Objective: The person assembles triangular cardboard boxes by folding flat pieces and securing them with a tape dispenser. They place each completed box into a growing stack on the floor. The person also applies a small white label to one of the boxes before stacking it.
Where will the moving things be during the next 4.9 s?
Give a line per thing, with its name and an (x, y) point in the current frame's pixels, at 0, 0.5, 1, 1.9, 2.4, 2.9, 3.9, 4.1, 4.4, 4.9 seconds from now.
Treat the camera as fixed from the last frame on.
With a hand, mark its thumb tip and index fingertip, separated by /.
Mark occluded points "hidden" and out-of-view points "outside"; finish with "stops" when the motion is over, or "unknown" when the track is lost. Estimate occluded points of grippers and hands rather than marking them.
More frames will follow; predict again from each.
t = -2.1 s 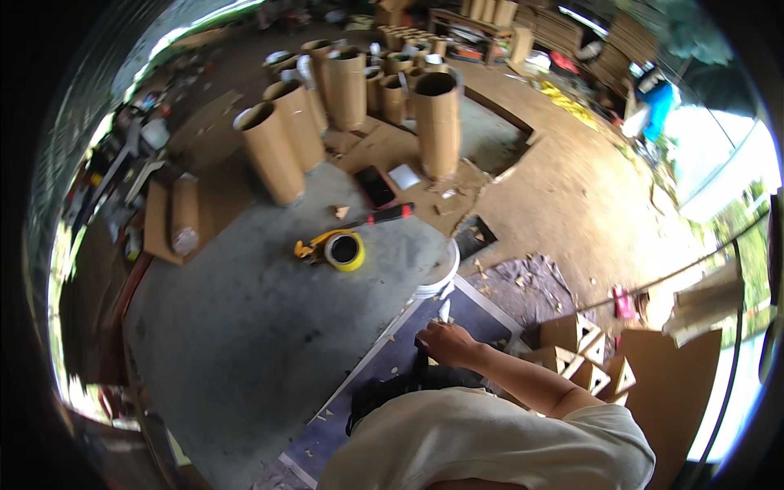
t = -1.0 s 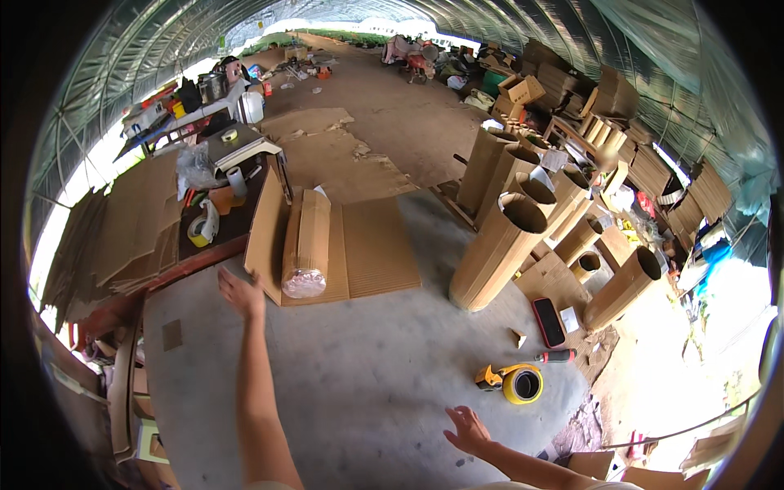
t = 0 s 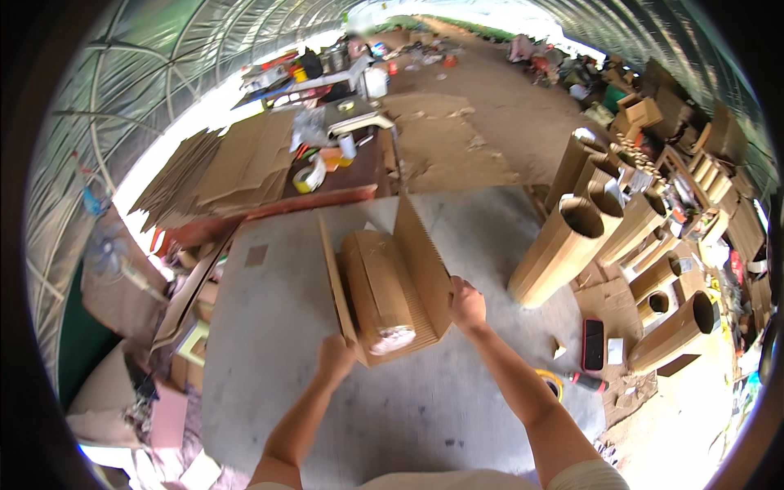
creased cardboard sheet: (394, 288) (397, 447) (411, 431) (528, 433) hidden hidden hidden hidden hidden hidden
cardboard-wrapped roll: (377, 292) (393, 452) (392, 451) (496, 480) hidden hidden hidden hidden hidden hidden
white shipping label: (615, 352) (615, 352) (615, 352) (599, 434) outside outside outside outside outside outside
left hand: (354, 339)/(352, 351) outside (405, 483)/(400, 470) (513, 471)/(512, 456) outside outside outside outside outside outside
right hand: (454, 296)/(453, 285) (446, 421)/(434, 411) (494, 421)/(501, 404) (585, 438)/(592, 438) outside outside outside outside outside outside

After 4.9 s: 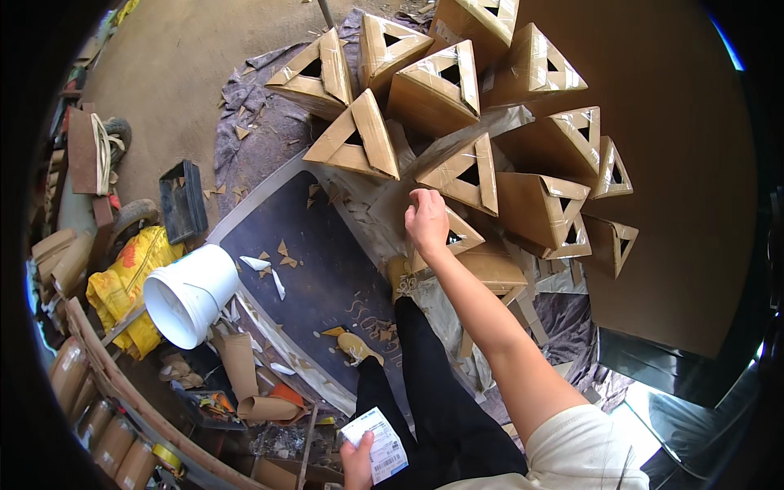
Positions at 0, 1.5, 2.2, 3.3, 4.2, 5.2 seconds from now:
white shipping label: (375, 443) (377, 432) (291, 363) (273, 336) (254, 333) outside
triangular cardboard box: (312, 76) (312, 76) (312, 76) (251, 104) (247, 74) outside
triangular cardboard box: (448, 233) (415, 233) (409, 232) stops
left hand: (367, 433)/(368, 426) (370, 421)/(372, 416) (307, 361)/(309, 363) (291, 338)/(288, 352) (291, 331)/(295, 344) (239, 439)/(245, 440)
right hand: (414, 211)/(419, 200) (422, 263)/(423, 262) (338, 172)/(329, 152) (256, 144)/(250, 146) (247, 47)/(266, 58) unknown

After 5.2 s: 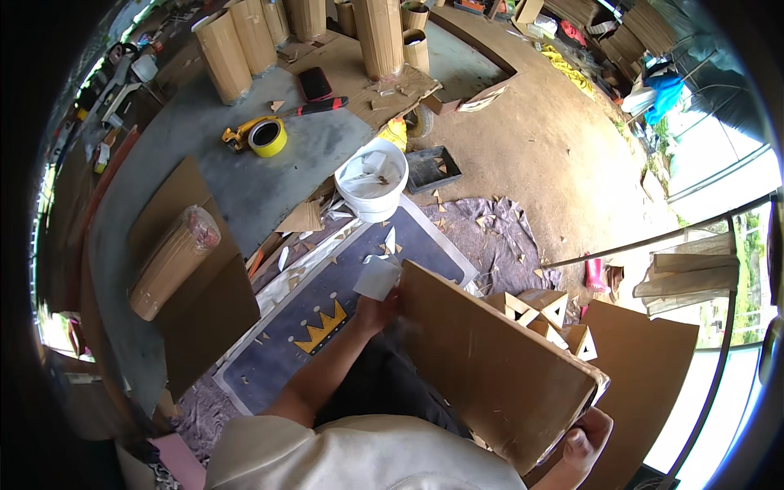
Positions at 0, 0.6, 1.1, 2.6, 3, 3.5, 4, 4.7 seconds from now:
white shipping label: (377, 278) (111, 296) (135, 358) (231, 197) (340, 140) (425, 127) (373, 151) (399, 154)
triangular cardboard box: (492, 365) (235, 197) (271, 197) (279, 140) stops
left hand: (381, 279)/(386, 286) (111, 270)/(124, 258) (128, 319)/(139, 315) (215, 185)/(224, 194) (326, 129)/(330, 141) (401, 137)/(404, 120) (343, 157)/(346, 150) (377, 177)/(381, 164)
right hand: (569, 435)/(567, 421) (418, 302)/(438, 272) (395, 202)/(393, 202) (253, 210)/(257, 206) (364, 155)/(360, 160) (424, 143)/(418, 150) (358, 154)/(355, 160) (391, 175)/(389, 174)

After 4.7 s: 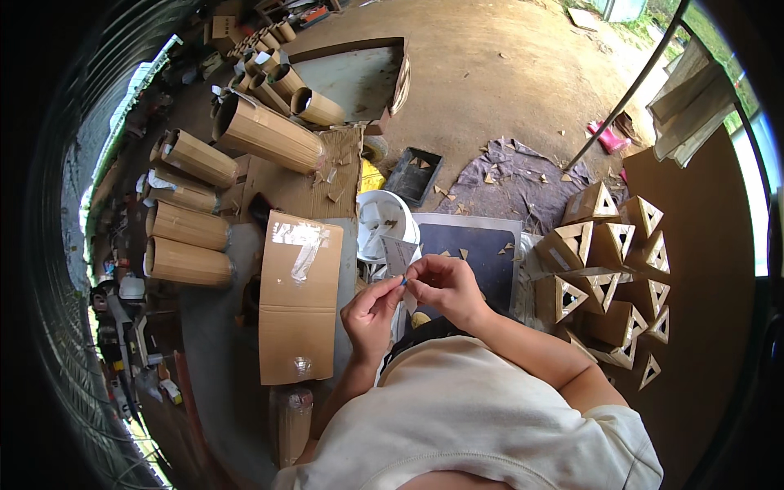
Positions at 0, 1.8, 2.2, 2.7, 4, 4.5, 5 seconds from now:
white shipping label: (399, 258) (314, 294) (302, 299) (292, 262) (300, 252) (313, 248) (311, 260)
label backing paper: hidden hidden hidden hidden hidden (315, 227) (371, 240)
left hand: (399, 289)/(394, 278) (331, 321)/(325, 310) (284, 289)/(291, 291) (302, 256)/(283, 253) (290, 264)/(291, 259) (294, 259)/(301, 249) (282, 281)/(285, 277)
right hand: (410, 284)/(407, 283) (313, 280)/(316, 278) (299, 286)/(312, 281) (297, 242)/(302, 247) (308, 256)/(306, 255) (329, 240)/(326, 238) (387, 235)/(387, 236)

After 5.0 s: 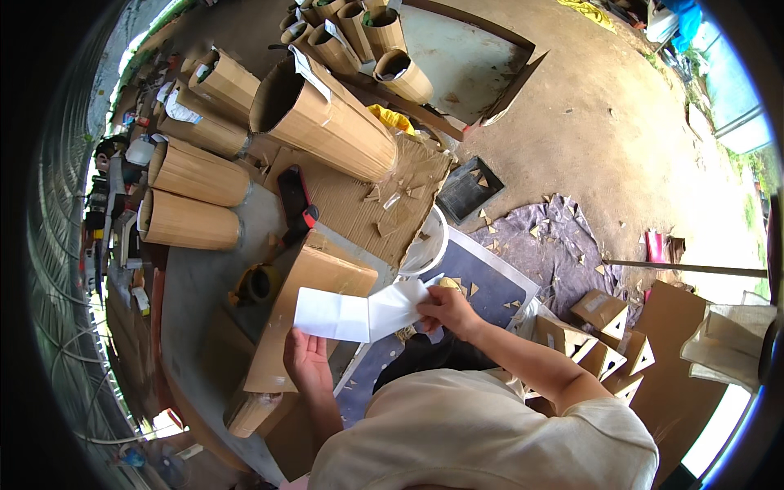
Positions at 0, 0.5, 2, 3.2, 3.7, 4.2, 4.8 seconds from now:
white shipping label: (332, 315) (333, 347) (306, 342) (297, 335) (296, 332) (293, 326) (298, 331)
left hand: (294, 331)/(298, 319) (305, 366)/(301, 354) (288, 343)/(280, 347) (279, 330)/(263, 322) (288, 315)/(271, 326) (285, 317)/(266, 304) (278, 318)/(269, 299)
right hand: (421, 311)/(420, 309) (416, 282)/(419, 301) (322, 346)/(332, 340) (288, 327)/(289, 330) (308, 338)/(296, 341) (309, 337)/(305, 345) (325, 343)/(326, 345)

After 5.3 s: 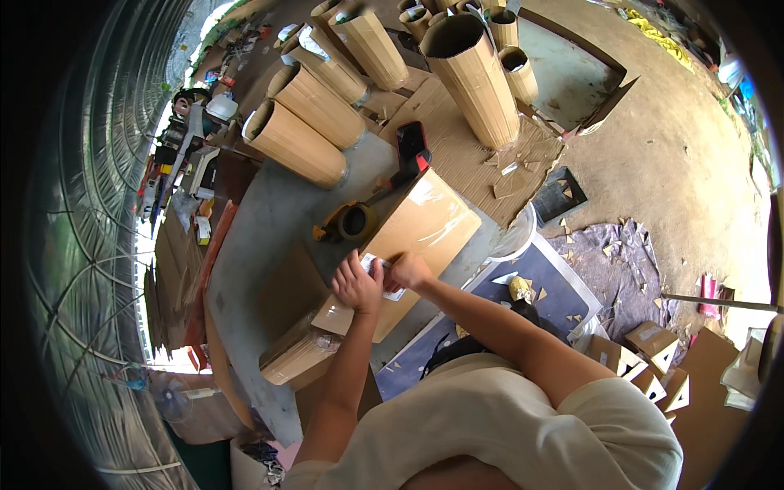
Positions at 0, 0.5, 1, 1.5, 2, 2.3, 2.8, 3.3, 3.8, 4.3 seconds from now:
white shipping label: (383, 277) (380, 270) (447, 325) hidden hidden hidden hidden hidden hidden hidden
triangular cardboard box: (398, 254) (396, 252) (523, 332) (680, 328) (656, 330) stops
triangular cardboard box: hidden hidden (615, 365) (615, 365) (615, 365) (616, 361) (609, 366) (600, 355) (618, 365) (627, 366)
left hand: (377, 259)/(354, 248) (328, 319)/(327, 313) (375, 265)/(392, 259) (532, 359)/(536, 343) (560, 374)/(554, 369) (562, 364)/(557, 362) (552, 366)/(546, 364) stops
right hand: (398, 282)/(393, 281) (430, 193)/(435, 186) (544, 404)/(578, 395) (654, 322)/(664, 331) (636, 334)/(644, 332) (616, 371)/(627, 382) (603, 369)/(611, 365) (591, 340)/(595, 333) (614, 362)/(619, 360) (633, 386)/(644, 390)

